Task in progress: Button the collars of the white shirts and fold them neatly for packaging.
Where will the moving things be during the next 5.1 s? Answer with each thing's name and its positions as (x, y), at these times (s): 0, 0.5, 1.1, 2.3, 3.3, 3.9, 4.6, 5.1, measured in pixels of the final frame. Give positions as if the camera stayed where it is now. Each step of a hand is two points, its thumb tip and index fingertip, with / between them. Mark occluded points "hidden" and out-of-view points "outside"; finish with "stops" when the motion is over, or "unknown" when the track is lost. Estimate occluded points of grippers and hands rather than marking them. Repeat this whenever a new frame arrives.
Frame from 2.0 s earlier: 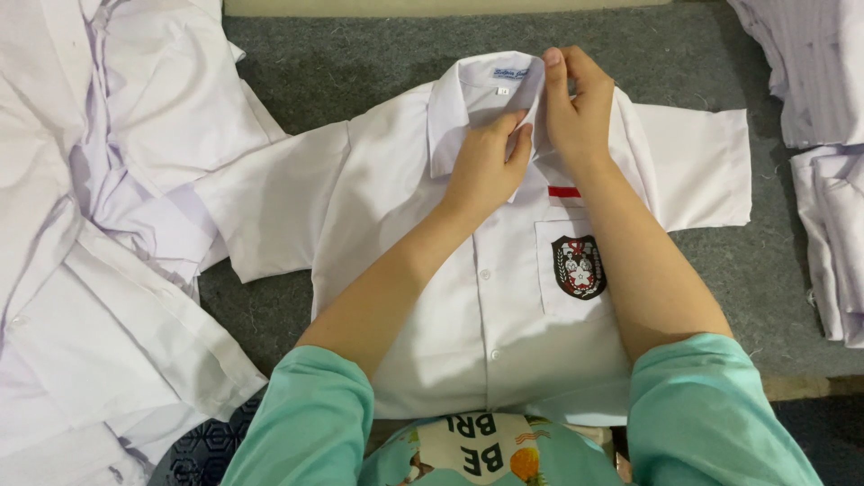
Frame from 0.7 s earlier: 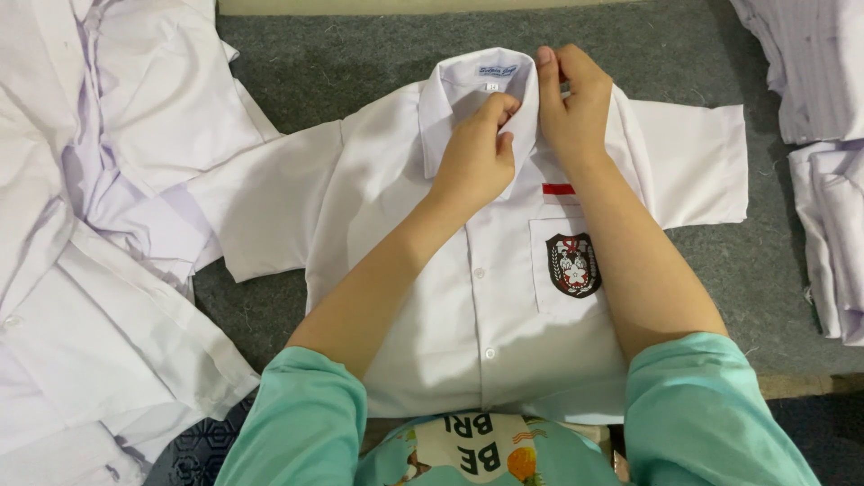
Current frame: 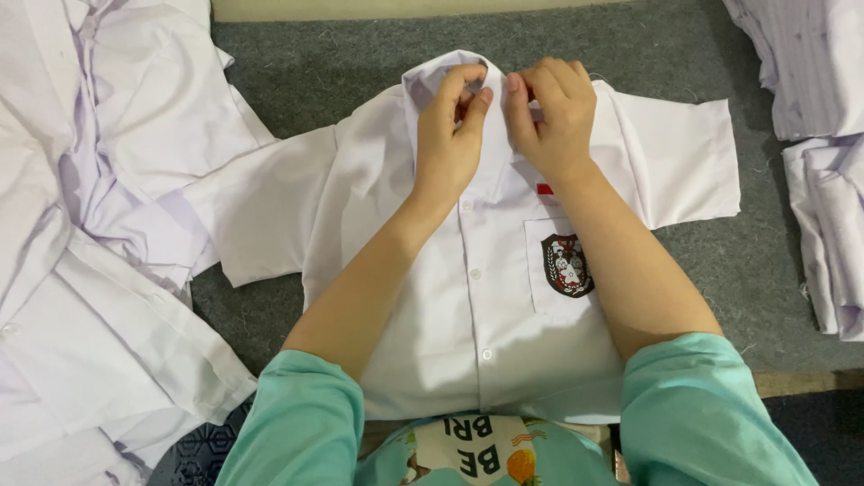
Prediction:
left hand: (486, 94)/(487, 79) (409, 67)/(416, 34) (373, 70)/(379, 74) (441, 97)/(418, 57) (449, 88)/(473, 69) (417, 61)/(424, 68) (411, 87)/(401, 68) (431, 110)/(425, 61)
right hand: (517, 74)/(516, 95) (518, 65)/(530, 84) (578, 39)/(610, 83) (480, 99)/(483, 66) (476, 75)/(474, 68) (522, 46)/(513, 39) (515, 70)/(527, 71) (473, 96)/(478, 60)

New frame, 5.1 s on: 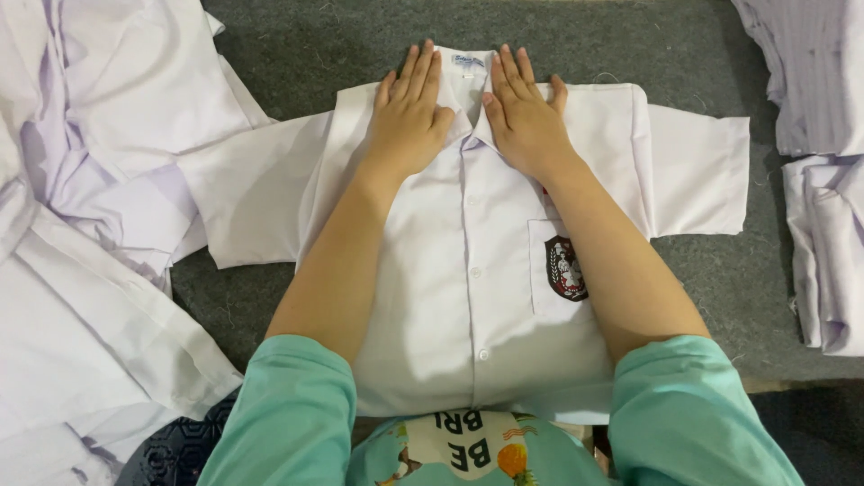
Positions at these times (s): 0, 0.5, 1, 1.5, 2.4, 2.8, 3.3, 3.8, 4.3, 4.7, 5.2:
left hand: (441, 106)/(438, 53) (467, 122)/(442, 61) (450, 123)/(433, 76) (467, 134)/(438, 84) (433, 95)/(429, 47) (437, 114)/(443, 81) (432, 111)/(468, 86) (428, 115)/(447, 104) (440, 102)/(445, 114) (442, 103)/(445, 113) (439, 90)/(437, 99)
right hand: (488, 95)/(495, 56) (478, 108)/(492, 66) (480, 114)/(494, 62) (470, 124)/(486, 71) (469, 126)/(486, 79) (466, 128)/(483, 89) (470, 130)/(461, 120) (461, 145)/(463, 128) (458, 124)/(455, 129) (462, 121)/(467, 135) (460, 129)/(466, 140)

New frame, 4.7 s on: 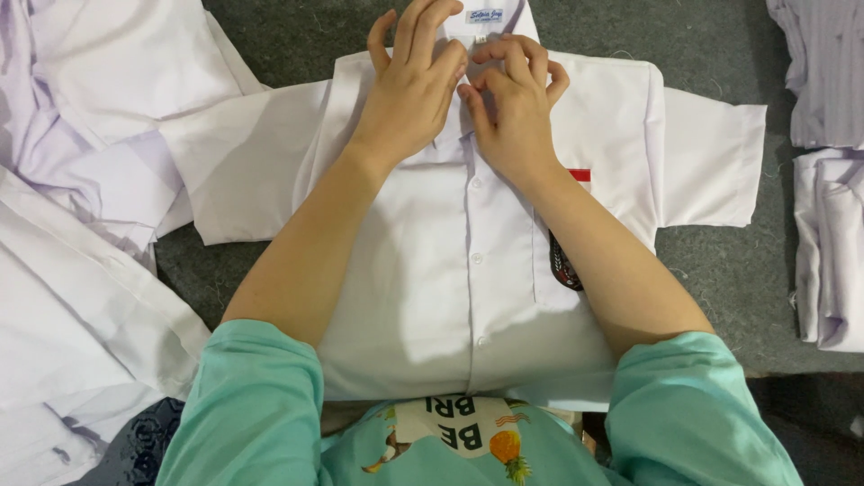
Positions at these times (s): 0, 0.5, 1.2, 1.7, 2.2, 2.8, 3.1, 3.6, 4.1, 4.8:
left hand: (449, 64)/(452, 76) (447, 49)/(444, 59) (434, 44)/(432, 20) (421, 28)/(416, 50) (432, 32)/(441, 46) (435, 29)/(450, 49) (429, 24)/(438, 48) (464, 37)/(472, 37) (465, 33)/(450, 59) (427, 17)/(439, 50)
right hand: (470, 85)/(475, 101) (467, 95)/(473, 107) (456, 102)/(478, 114) (474, 76)/(483, 49) (544, 33)/(531, 40) (532, 45)/(533, 52) (531, 44)/(536, 71) (529, 44)/(523, 34) (544, 35)/(529, 54) (538, 36)/(534, 41)

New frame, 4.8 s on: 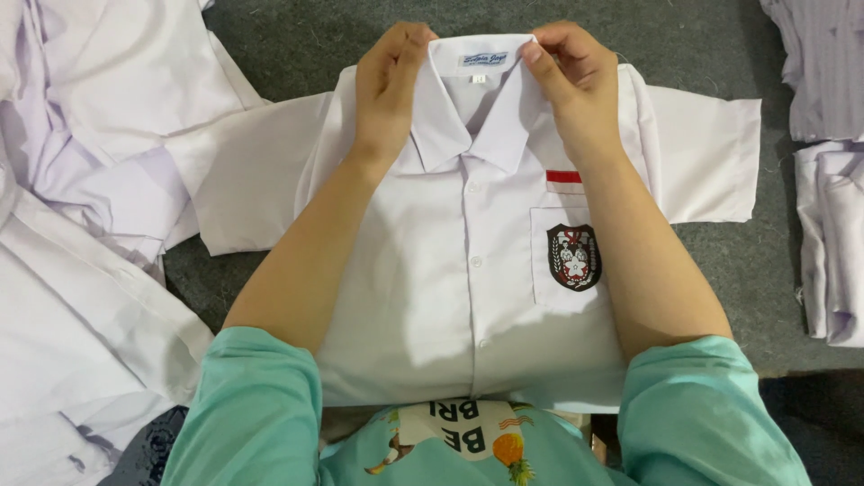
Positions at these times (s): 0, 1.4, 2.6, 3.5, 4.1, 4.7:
left hand: (419, 31)/(433, 62) (424, 39)/(393, 74) (388, 56)/(400, 66) (355, 66)/(336, 78) (383, 39)/(380, 32) (459, 103)/(441, 53)
right hand: (529, 45)/(525, 49) (521, 51)/(543, 65) (557, 65)/(560, 76) (569, 54)/(619, 72) (535, 53)/(554, 39) (485, 97)/(506, 55)

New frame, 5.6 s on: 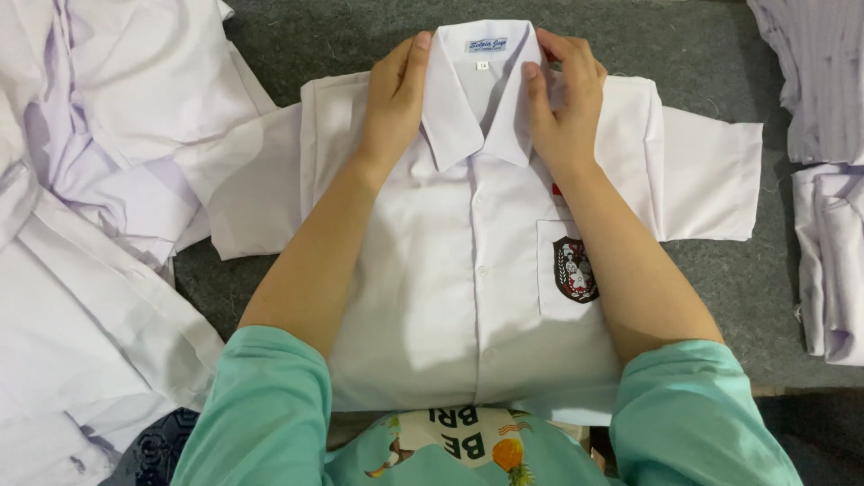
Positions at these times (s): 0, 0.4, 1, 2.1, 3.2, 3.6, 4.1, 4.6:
left hand: (423, 37)/(412, 81) (435, 46)/(453, 63) (445, 58)/(450, 47) (483, 64)/(482, 65) (456, 52)/(457, 53) (446, 45)/(455, 52) (435, 50)/(442, 55) (446, 62)/(449, 56)
right hand: (530, 66)/(536, 39) (529, 66)/(532, 42) (527, 66)/(533, 40) (507, 62)/(504, 66) (521, 55)/(523, 50) (533, 48)/(525, 49) (534, 56)/(533, 46) (537, 54)/(536, 53)

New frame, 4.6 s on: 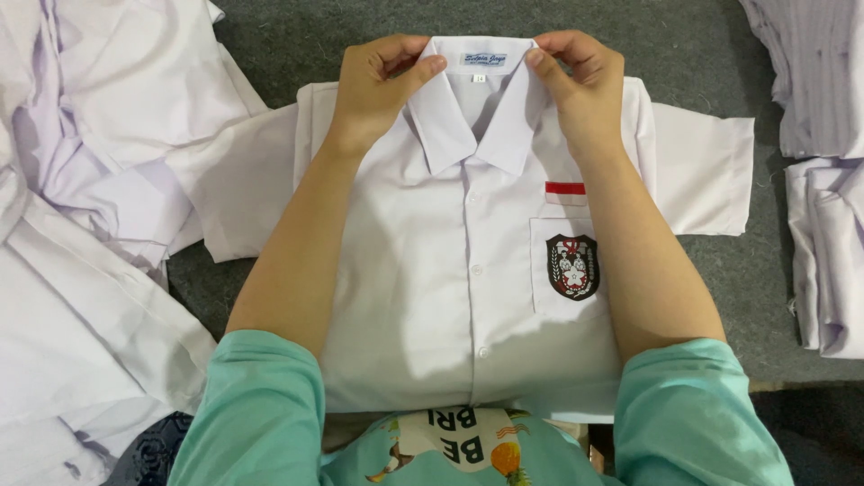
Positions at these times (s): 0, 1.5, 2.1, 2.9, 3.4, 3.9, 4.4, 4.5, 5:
left hand: (441, 61)/(444, 54) (433, 50)/(445, 51) (419, 57)/(419, 67) (397, 73)/(401, 78) (403, 85)/(408, 79) (441, 103)/(456, 66) (456, 128)/(459, 84) (457, 131)/(460, 86) (447, 129)/(455, 86)
right hand: (532, 51)/(530, 50) (541, 48)/(534, 46) (538, 55)/(540, 59) (558, 62)/(598, 91) (555, 90)/(546, 91) (511, 111)/(522, 116) (471, 140)/(489, 137) (472, 141)/(488, 138) (461, 141)/(483, 134)

